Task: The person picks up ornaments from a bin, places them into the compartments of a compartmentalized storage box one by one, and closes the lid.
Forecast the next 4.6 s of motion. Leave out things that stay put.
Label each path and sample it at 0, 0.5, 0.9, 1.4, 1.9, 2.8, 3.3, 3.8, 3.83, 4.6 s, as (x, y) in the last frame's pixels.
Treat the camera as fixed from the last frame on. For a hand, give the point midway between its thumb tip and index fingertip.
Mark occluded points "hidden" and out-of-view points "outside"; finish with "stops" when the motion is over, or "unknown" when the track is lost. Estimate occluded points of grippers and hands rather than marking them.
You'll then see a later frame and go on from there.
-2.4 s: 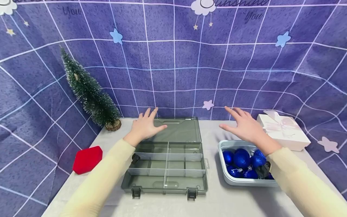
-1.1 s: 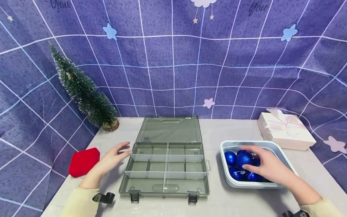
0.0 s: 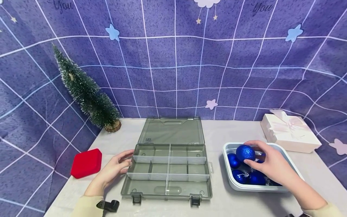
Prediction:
glittery blue ball ornament: (246, 154) (219, 145) (195, 143) (165, 142) (154, 145) (153, 151) (153, 152) (160, 153) stops
right hand: (240, 153) (214, 144) (190, 143) (160, 141) (150, 144) (149, 150) (150, 148) (153, 146) (155, 147) (221, 149)

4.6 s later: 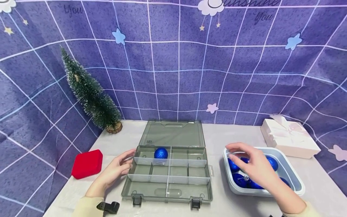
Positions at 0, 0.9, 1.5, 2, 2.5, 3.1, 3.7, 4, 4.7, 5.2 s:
glossy dark blue ball ornament: (245, 161) (248, 163) (248, 162) (248, 158) (236, 153) (205, 151) (189, 148) (188, 151) (187, 155) (186, 156)
right hand: (223, 151) (243, 160) (243, 162) (244, 157) (232, 153) (202, 151) (186, 148) (185, 151) (185, 153) (186, 151)

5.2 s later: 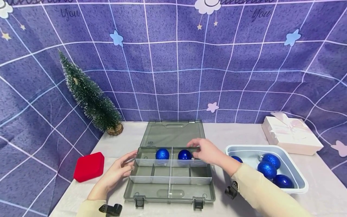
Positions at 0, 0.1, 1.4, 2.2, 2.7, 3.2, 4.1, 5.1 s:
satin blue ball ornament: (236, 160) (236, 160) (236, 160) (236, 162) (238, 154) (225, 146) (168, 144) (146, 165)
right hand: (187, 151) (189, 146) (234, 158) (232, 162) (234, 154) (222, 143) (166, 144) (141, 163)

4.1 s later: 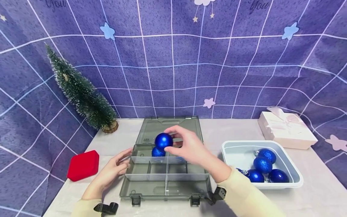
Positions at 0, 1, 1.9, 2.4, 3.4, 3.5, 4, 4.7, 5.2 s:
satin blue ball ornament: (164, 142) (142, 164) (138, 168) stops
glossy blue ball ornament with silver cap: (241, 172) (241, 172) (241, 172) (241, 172) (241, 172) (241, 172) (239, 173) (238, 167) (235, 154)
right hand: (161, 142) (136, 162) (139, 167) (147, 161) (225, 155) (227, 157) (230, 173) (231, 165) (230, 152)

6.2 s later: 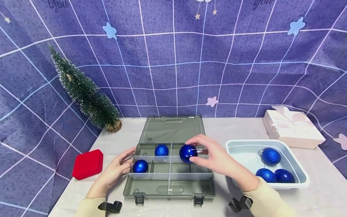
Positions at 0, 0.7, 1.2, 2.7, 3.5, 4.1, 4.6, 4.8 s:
glossy blue ball ornament with silver cap: (188, 154) (162, 161) (158, 164) (162, 167) stops
satin blue ball ornament: (242, 174) (242, 174) (242, 174) (242, 174) (242, 174) (242, 173) (245, 160) (243, 155)
right hand: (184, 152) (158, 159) (154, 163) (175, 161) (233, 154) (234, 173) (241, 159) (239, 155)

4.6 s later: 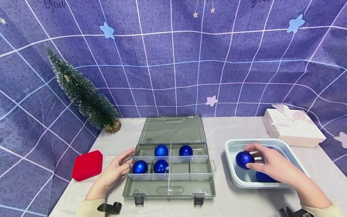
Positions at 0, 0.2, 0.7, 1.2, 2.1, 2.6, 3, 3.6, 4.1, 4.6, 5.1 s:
satin blue ball ornament: (245, 160) (243, 155) (223, 151) (202, 155) (180, 164) (178, 167) stops
right hand: (240, 158) (239, 154) (221, 151) (198, 155) (177, 163) (175, 166) (183, 157) (213, 145) (252, 137) (265, 147) (262, 153)

